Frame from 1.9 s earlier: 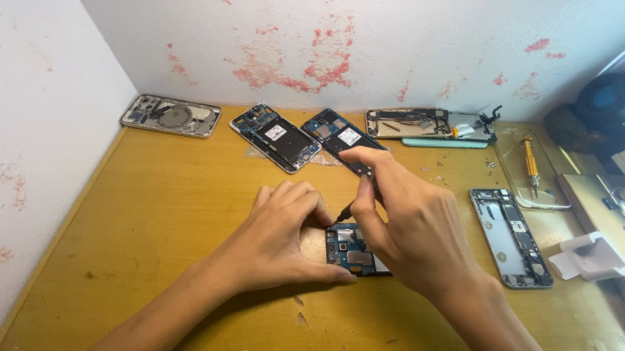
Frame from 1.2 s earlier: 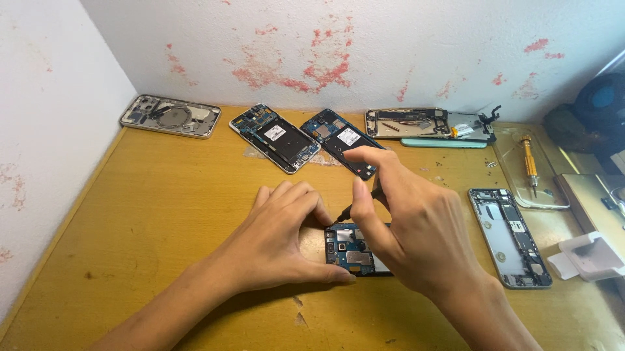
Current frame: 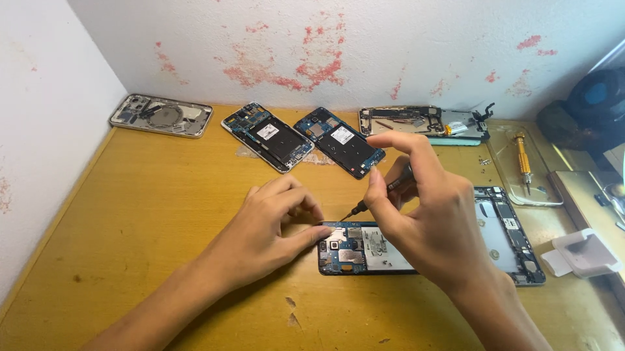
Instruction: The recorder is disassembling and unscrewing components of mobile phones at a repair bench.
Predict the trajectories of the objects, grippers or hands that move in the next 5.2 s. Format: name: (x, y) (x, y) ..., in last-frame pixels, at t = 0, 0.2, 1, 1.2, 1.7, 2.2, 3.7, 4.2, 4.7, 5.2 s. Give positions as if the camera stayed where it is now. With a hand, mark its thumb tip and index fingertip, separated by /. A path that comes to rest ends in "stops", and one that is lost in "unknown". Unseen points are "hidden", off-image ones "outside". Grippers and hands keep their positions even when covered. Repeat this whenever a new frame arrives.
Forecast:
black precision screwdriver: (383, 192) (383, 190) (416, 169) (408, 177) (375, 209) (370, 211) (362, 215) stops
left hand: (327, 234)/(315, 220) (328, 233)/(315, 227) (377, 250)/(367, 237) (369, 256)/(351, 219) (346, 280)/(326, 228) stops
right hand: (372, 178)/(376, 139) (373, 176)/(377, 138) (408, 149)/(418, 112) (396, 162)/(403, 125) (369, 192)/(363, 159) (362, 194)/(355, 164) (364, 212)/(343, 170) (366, 209)/(344, 169) (372, 198)/(350, 162) (369, 195)/(350, 167)

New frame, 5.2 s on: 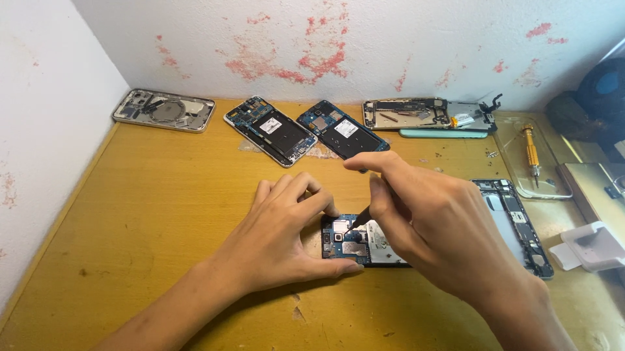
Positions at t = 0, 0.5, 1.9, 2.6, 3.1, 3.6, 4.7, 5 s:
black precision screwdriver: (371, 210) (370, 207) (367, 210) (364, 213) (353, 214) stops
right hand: (374, 189)/(355, 161) (373, 194)/(360, 157) (350, 206)/(350, 166) (347, 209)/(345, 169) (343, 219)/(327, 167) (358, 214)/(337, 168) (362, 201)/(345, 163) (362, 206)/(344, 166)

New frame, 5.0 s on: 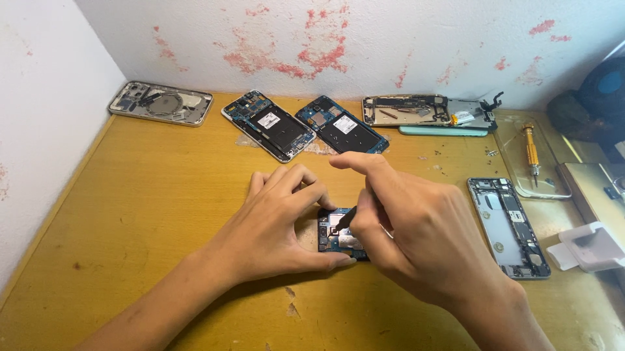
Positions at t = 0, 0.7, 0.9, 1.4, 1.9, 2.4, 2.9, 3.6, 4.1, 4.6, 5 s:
black precision screwdriver: (353, 211) (359, 207) (359, 205) (404, 187) (400, 195) (360, 216) (357, 215) (337, 233) (343, 226) stops
opened phone with blue board and white battery bay: (365, 235) (369, 234) (369, 234) (375, 235) (373, 234) (369, 228) (369, 226) (337, 229) (370, 226) stops
left hand: (341, 269)/(326, 211) (343, 270)/(326, 210) (342, 270)/(330, 209) (360, 243)/(350, 230) (358, 277)/(348, 207) (347, 260)/(340, 207) (344, 258)/(338, 208) (347, 258)/(334, 204) (342, 257)/(338, 211) (345, 254)/(336, 212) (348, 256)/(340, 207)
right hand: (361, 201)/(344, 161) (339, 206)/(341, 159) (344, 206)/(342, 154) (391, 175)/(393, 129) (384, 185)/(379, 144) (343, 212)/(338, 169) (339, 215)/(334, 175) (339, 212)/(316, 175) (350, 216)/(321, 159) (355, 219)/(326, 146) (357, 206)/(334, 154)

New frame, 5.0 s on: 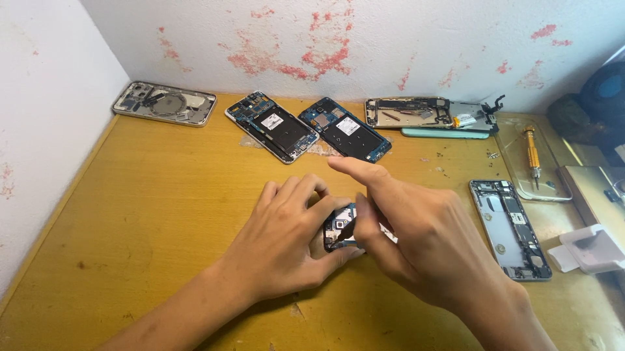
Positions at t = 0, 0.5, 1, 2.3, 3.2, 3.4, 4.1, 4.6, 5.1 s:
black precision screwdriver: (353, 225) (352, 226) (352, 225) (450, 170) (401, 216) (401, 217) (398, 233) (395, 229) (404, 221)
left hand: (352, 258)/(344, 208) (354, 258)/(338, 211) (353, 256)/(343, 206) (373, 237)/(368, 226) (356, 264)/(344, 207) (355, 262)/(346, 206) (360, 259)/(348, 207) stops
right hand: (362, 208)/(340, 156) (356, 207)/(340, 163) (356, 207)/(341, 165) (457, 135)/(451, 105) (400, 195)/(381, 179) (398, 198)/(381, 178) (403, 219)/(383, 166) (393, 214)/(373, 172) (405, 204)/(383, 159)

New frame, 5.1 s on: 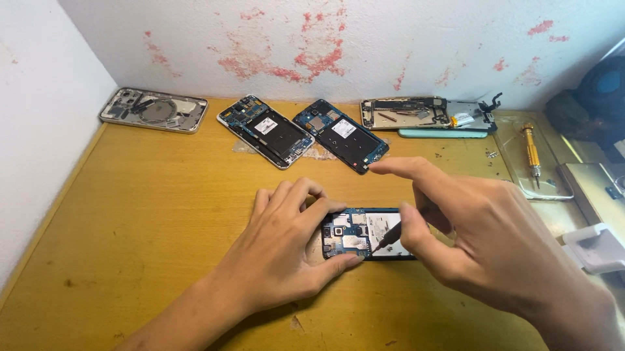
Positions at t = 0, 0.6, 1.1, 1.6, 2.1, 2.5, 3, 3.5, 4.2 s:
black precision screwdriver: (400, 228) (402, 233) (410, 233) (428, 224) (494, 166) (559, 153) (532, 163) (509, 214) (414, 228)
opened phone with blue board and white battery bay: (373, 234) (373, 233) (376, 234) (380, 235) (380, 235) (383, 233) (267, 213) (189, 200) (154, 164)
opened silver iPhone housing with logic board: (520, 229) (520, 229) (520, 229) (520, 229) (520, 229) (520, 229) (520, 229) (492, 224) (396, 234)
left hand: (355, 267)/(338, 212) (354, 268)/(343, 211) (355, 267)/(344, 212) (367, 276)/(356, 223) (399, 238)/(389, 231) (412, 275)/(382, 204) (272, 245)/(283, 194) (232, 228)/(188, 167) (205, 185)/(146, 113)
right hand: (400, 210)/(377, 164) (399, 211)/(379, 169) (409, 228)/(393, 173) (424, 197)/(416, 153) (494, 141)/(542, 86) (585, 103)/(569, 83) (487, 178)/(502, 161) (478, 246)/(488, 241) (409, 270)/(409, 260)

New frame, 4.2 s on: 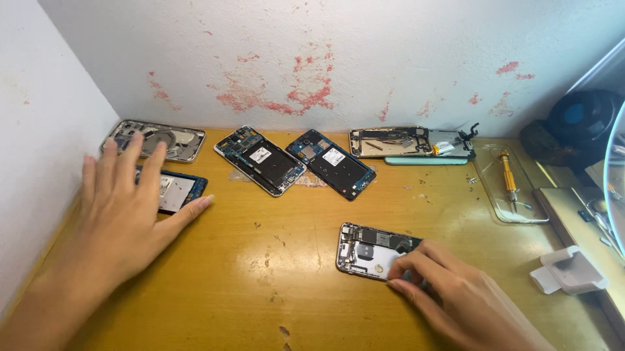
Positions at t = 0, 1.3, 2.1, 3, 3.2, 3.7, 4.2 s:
black precision screwdriver: (403, 248) (540, 166) (518, 163) (519, 166) (525, 169) (442, 197) (411, 220)
opened silver iPhone housing with logic board: (385, 253) (349, 245) (349, 243) stops
left hand: (206, 209)/(154, 142) (330, 277)/(316, 222) (332, 277)/(316, 220) (333, 274)/(314, 225) (334, 276)/(312, 222) (362, 259)/(352, 231) (354, 257)/(345, 247)
right hand: (399, 289)/(400, 279) (512, 163)/(590, 116) (505, 159)/(543, 137) (505, 162)/(546, 139) (511, 163)/(553, 138) (434, 191)/(461, 156) (402, 216)/(429, 177)

